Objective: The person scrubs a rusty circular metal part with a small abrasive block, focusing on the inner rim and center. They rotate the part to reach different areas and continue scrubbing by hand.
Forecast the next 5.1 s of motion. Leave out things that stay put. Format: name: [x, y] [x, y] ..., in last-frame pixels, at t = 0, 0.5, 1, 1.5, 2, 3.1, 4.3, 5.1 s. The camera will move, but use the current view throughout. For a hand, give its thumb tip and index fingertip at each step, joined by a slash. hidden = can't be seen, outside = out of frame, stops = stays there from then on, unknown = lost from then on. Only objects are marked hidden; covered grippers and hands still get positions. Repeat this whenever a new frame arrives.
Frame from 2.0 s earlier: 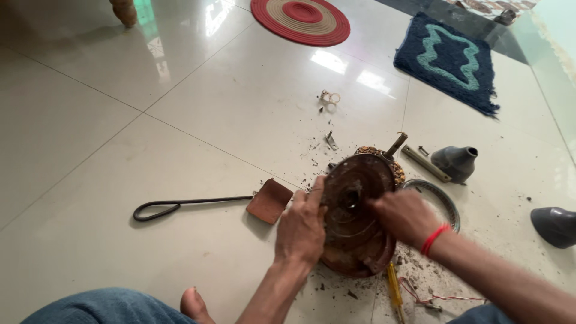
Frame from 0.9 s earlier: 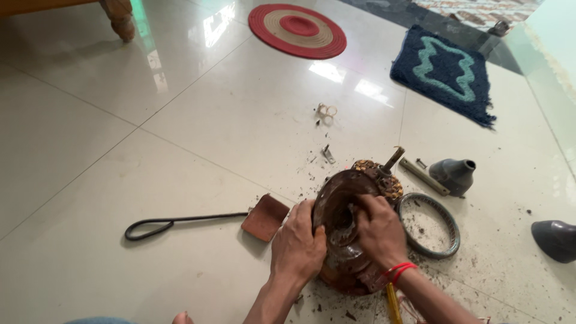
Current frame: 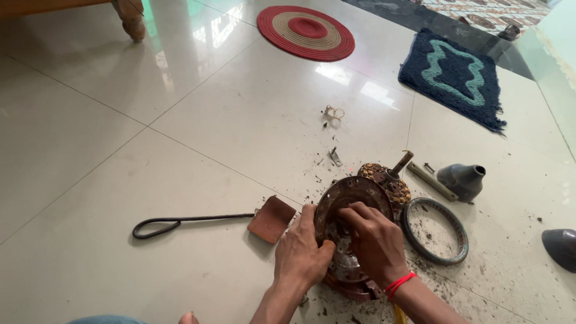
small abrasive piece: [341, 216] [343, 219] [344, 219] [343, 216] [353, 202] [338, 212] [340, 213] [353, 204]
left hand: [325, 243]/[313, 214] [321, 241]/[320, 213] [328, 242]/[322, 211] [328, 243]/[318, 210] [328, 243]/[318, 214] [327, 243]/[312, 219] [325, 244]/[312, 225] [333, 245]/[317, 228]
right hand: [354, 226]/[341, 213] [344, 223]/[340, 218] [354, 223]/[344, 214] [364, 227]/[349, 211] [358, 219]/[356, 206] [359, 228]/[345, 202] [353, 222]/[349, 207] [362, 217]/[357, 208]

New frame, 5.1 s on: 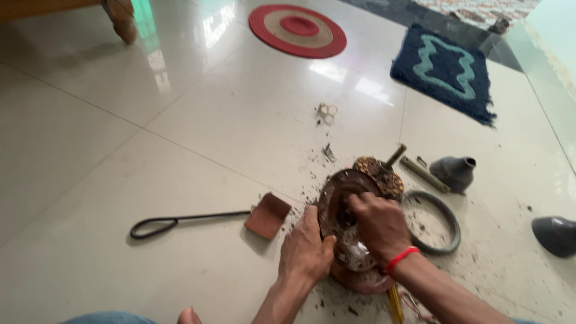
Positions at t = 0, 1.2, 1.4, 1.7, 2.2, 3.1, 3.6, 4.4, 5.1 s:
rusty round metal fan cover: [349, 219] [343, 218] [344, 219] [344, 218] [341, 218] [341, 215] [337, 215] stops
small abrasive piece: [348, 199] [334, 207] [333, 207] [333, 209] [329, 206] [344, 190] [328, 202] [325, 207] [337, 202]
left hand: [330, 240]/[314, 224] [325, 238]/[309, 216] [321, 241]/[311, 220] [323, 236]/[307, 209] [323, 238]/[308, 214] [319, 238]/[303, 215] [317, 235]/[301, 214] [320, 233]/[302, 214] [323, 240]/[304, 222]
right hand: [358, 212]/[352, 203] [345, 213]/[338, 204] [347, 211]/[343, 198] [349, 215]/[340, 203] [348, 209]/[339, 195] [352, 205]/[347, 199] [345, 212]/[334, 197] [338, 206]/[328, 197] [348, 208]/[344, 204]

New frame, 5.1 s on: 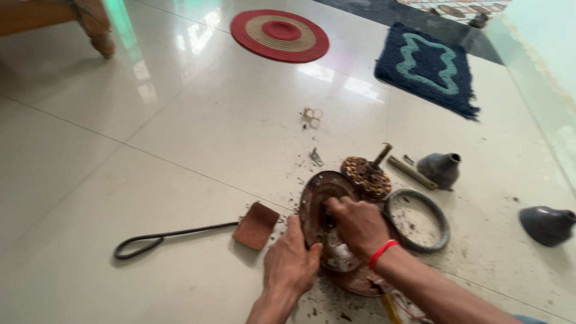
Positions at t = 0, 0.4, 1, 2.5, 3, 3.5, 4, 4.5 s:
rusty round metal fan cover: [330, 221] [328, 224] [326, 244] [328, 233] stops
small abrasive piece: [328, 204] [322, 210] [320, 226] [322, 217] [318, 221] [318, 223] [320, 219] [321, 212]
left hand: [317, 244]/[296, 227] [319, 251]/[295, 228] [306, 249]/[293, 234] [311, 234]/[302, 216] [311, 232]/[304, 212] [312, 237]/[297, 215] [313, 235]/[306, 214] [314, 235]/[298, 215]
right hand: [340, 210]/[336, 206] [341, 222]/[325, 205] [335, 233]/[328, 229] [331, 225]/[324, 218] [333, 225]/[325, 219] [333, 222]/[326, 219] [338, 221]/[332, 219] [335, 217]/[334, 217]

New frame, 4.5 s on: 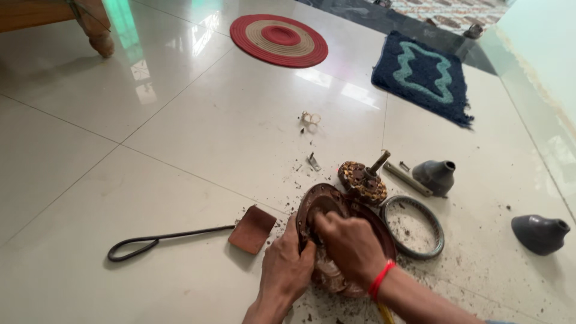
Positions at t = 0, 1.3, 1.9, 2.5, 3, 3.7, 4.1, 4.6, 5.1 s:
small abrasive piece: [316, 217] [317, 217] [313, 221] [318, 214] [317, 212] [314, 219] [323, 201] [320, 200] [316, 217]
right hand: [330, 222]/[329, 222] [330, 228]/[330, 226] [328, 222]/[322, 217] [332, 221]/[319, 217] [330, 218]/[316, 216] [333, 220]/[327, 217] [330, 214]/[331, 213] [324, 217]/[326, 208] [325, 229]/[318, 211]

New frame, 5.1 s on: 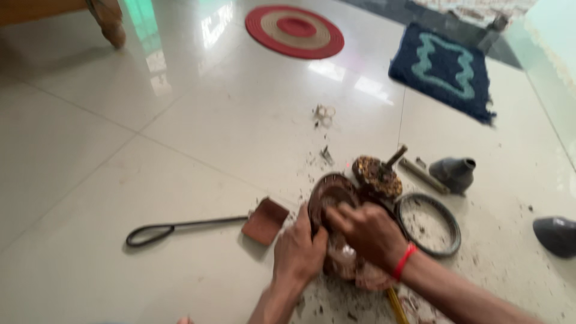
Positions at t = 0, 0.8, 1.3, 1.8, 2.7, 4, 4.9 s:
small abrasive piece: [328, 212] [321, 213] [329, 203] [333, 201] [333, 206] [349, 203] [342, 200]
left hand: [319, 229]/[304, 207] [319, 224]/[312, 209] [319, 230]/[309, 214] [318, 226]/[313, 212] [325, 238]/[288, 213] [330, 233]/[320, 201] [330, 234]/[325, 201]
right hand: [337, 224]/[330, 206] [334, 217]/[324, 204] [343, 214]/[343, 207] [345, 214]/[338, 205] [351, 210]/[347, 206] [342, 218]/[353, 215] [352, 205]/[355, 210]

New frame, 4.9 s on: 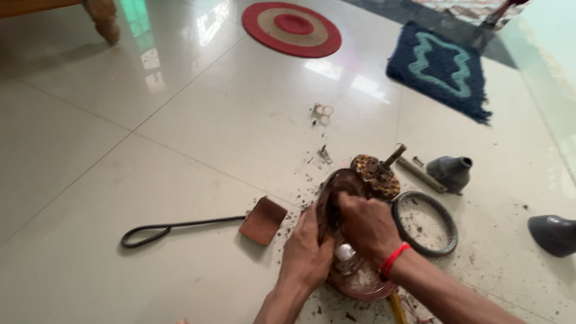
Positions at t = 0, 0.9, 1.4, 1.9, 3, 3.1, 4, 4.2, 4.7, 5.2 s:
rusty round metal fan cover: [341, 221] [344, 216] [339, 218] [340, 217] [338, 217] [336, 220] [330, 226] [330, 223] [334, 229] [335, 229]
small abrasive piece: [339, 198] [349, 190] [337, 194] [344, 195] [341, 194] [327, 212] [330, 212] [334, 204] [316, 221] [320, 223]
left hand: [328, 233]/[323, 199] [326, 228]/[325, 198] [327, 230]/[323, 197] [326, 231]/[320, 207] [318, 227]/[311, 201] [318, 230]/[310, 202] [306, 215]/[272, 201] [315, 240]/[286, 230] [314, 235]/[302, 213] [316, 234]/[297, 204]
right hand: [350, 204]/[353, 208] [350, 208]/[355, 206] [345, 200]/[349, 205] [349, 203]/[353, 206] [346, 204]/[347, 201] [344, 214]/[343, 208] [338, 218]/[344, 219] [343, 215]/[349, 217] [331, 218]/[327, 213] [333, 220]/[328, 215]

